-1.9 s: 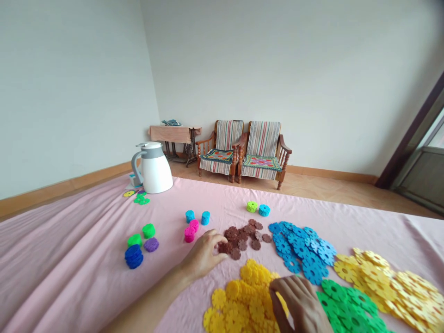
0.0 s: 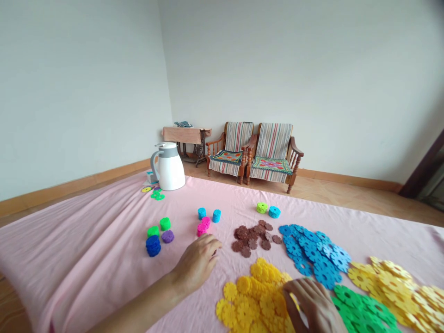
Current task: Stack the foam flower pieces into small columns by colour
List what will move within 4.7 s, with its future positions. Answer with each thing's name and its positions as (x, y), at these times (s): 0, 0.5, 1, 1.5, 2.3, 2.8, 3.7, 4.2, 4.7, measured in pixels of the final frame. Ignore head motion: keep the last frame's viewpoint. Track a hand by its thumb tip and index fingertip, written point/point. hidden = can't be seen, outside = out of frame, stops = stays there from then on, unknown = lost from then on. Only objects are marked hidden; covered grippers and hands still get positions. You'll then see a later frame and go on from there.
brown foam flower piece: (237, 246) (235, 245) (207, 238) (211, 250) hidden hidden hidden hidden hidden
left hand: (217, 257)/(224, 253) (234, 251)/(239, 249) (211, 243)/(217, 241) (210, 257)/(216, 246) (229, 252)/(234, 248) (228, 257)/(230, 248) (225, 256)/(225, 251) (223, 256)/(226, 249) (228, 257)/(231, 251)
right hand: (287, 294)/(286, 298) (287, 293)/(288, 298) (287, 294)/(286, 297) (288, 294)/(287, 297) (288, 294)/(286, 297) (270, 268)/(263, 261) (249, 246)/(246, 243) (243, 246)/(235, 240) (250, 254)/(248, 254)

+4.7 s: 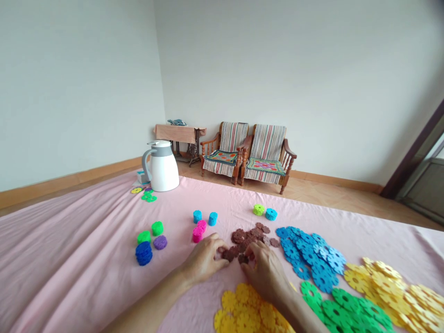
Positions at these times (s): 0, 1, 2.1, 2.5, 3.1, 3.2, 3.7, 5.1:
stack of brown foam flower pieces: (228, 255) (231, 255) (232, 257) stops
brown foam flower piece: hidden hidden hidden (250, 240) (250, 259) (248, 260) hidden hidden
left hand: (226, 264)/(229, 257) (223, 261)/(225, 257) (226, 264)/(227, 258) (228, 265)/(229, 254) (232, 266)/(232, 260) (231, 267)/(235, 260) (232, 265)/(235, 257) (236, 242)/(241, 237)
right hand: (249, 260)/(247, 260) (244, 253)/(239, 254) (240, 252)/(233, 250) (253, 245)/(249, 246) (256, 264)/(247, 264) (255, 267)/(245, 268) (254, 262)/(245, 264) (280, 271)/(273, 274)

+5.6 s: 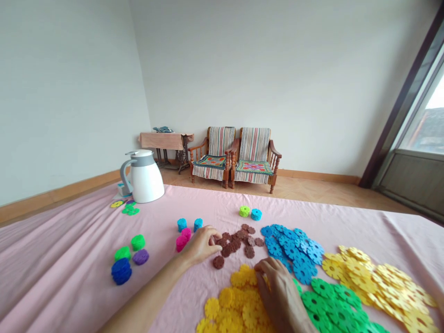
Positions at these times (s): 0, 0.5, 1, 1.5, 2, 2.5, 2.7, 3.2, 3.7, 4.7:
brown foam flower piece: (216, 240) (212, 239) (215, 256) hidden hidden hidden hidden hidden hidden hidden
brown foam flower piece: hidden hidden hidden (220, 243) (218, 246) (216, 253) hidden hidden hidden hidden
brown foam flower piece: hidden hidden hidden hidden hidden hidden hidden (218, 237) (217, 236) (215, 253)
left hand: (220, 248)/(222, 242) (218, 249)/(222, 241) (220, 271)/(224, 260) (219, 246)/(224, 241) (217, 254)/(221, 247) (217, 266)/(222, 258) (218, 249)/(222, 245) (219, 246)/(222, 243) (217, 243)/(219, 238) (215, 265)/(221, 260)

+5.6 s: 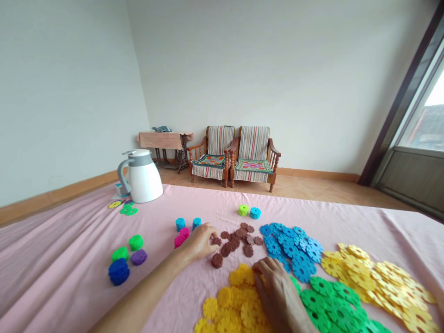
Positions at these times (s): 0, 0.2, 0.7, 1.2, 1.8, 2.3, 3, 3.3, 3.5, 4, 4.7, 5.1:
brown foam flower piece: (216, 241) (215, 241) (215, 252) hidden hidden hidden hidden hidden hidden hidden hidden hidden
brown foam flower piece: hidden hidden hidden hidden (225, 240) (218, 251) (217, 256) hidden hidden hidden hidden hidden
brown foam flower piece: hidden hidden hidden hidden hidden hidden hidden hidden hidden (227, 244) (219, 245) (217, 255)
left hand: (214, 245)/(217, 243) (213, 248)/(217, 243) (213, 265)/(221, 261) (227, 251)/(222, 248) (223, 246)/(223, 242) (216, 261)/(221, 260) (218, 271)/(224, 253) (218, 269)/(223, 258) (220, 270)/(224, 258) (228, 251)/(227, 245) (218, 252)/(226, 247) (215, 260)/(228, 247)

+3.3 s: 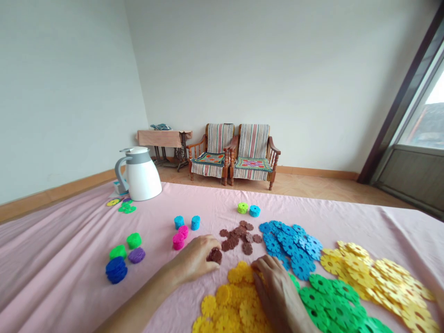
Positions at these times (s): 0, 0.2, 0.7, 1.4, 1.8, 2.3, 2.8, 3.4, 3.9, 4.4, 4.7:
brown foam flower piece: hidden hidden (227, 242) (218, 243) (216, 253) hidden hidden hidden hidden hidden hidden
brown foam flower piece: hidden hidden hidden hidden hidden hidden (229, 240) (230, 242) (216, 245) (216, 253) hidden
left hand: (217, 267)/(223, 256) (219, 267)/(223, 256) (227, 249)/(226, 243) (217, 250)/(226, 245) (214, 258)/(228, 244) (223, 247)/(227, 242) (224, 242)/(228, 241) (230, 252)/(228, 247) (216, 253)/(219, 249) (218, 255)/(221, 246) (220, 235)/(225, 233)

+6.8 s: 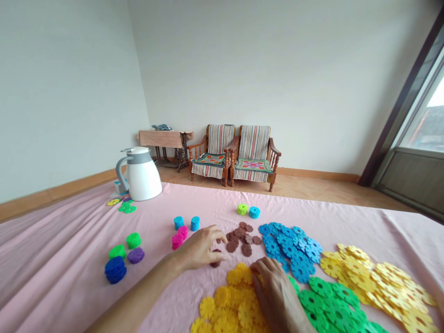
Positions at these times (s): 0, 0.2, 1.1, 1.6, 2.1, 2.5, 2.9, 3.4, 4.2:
brown foam flower piece: (231, 247) (230, 244) (220, 239) (216, 252) hidden hidden hidden hidden hidden
left hand: (225, 260)/(228, 248) (229, 247)/(229, 244) (218, 247)/(224, 244) (215, 260)/(220, 260) (212, 267)/(230, 260) (214, 266)/(227, 262) (212, 257)/(224, 248) (190, 273)/(196, 284) (193, 277)/(197, 290)
right hand: (258, 274)/(254, 282) (258, 274)/(253, 281) (257, 273)/(253, 283) (256, 273)/(253, 284) (257, 273)/(254, 282) (256, 273)/(254, 282) (255, 272)/(254, 283) (259, 264)/(248, 260) (239, 249)/(233, 245)

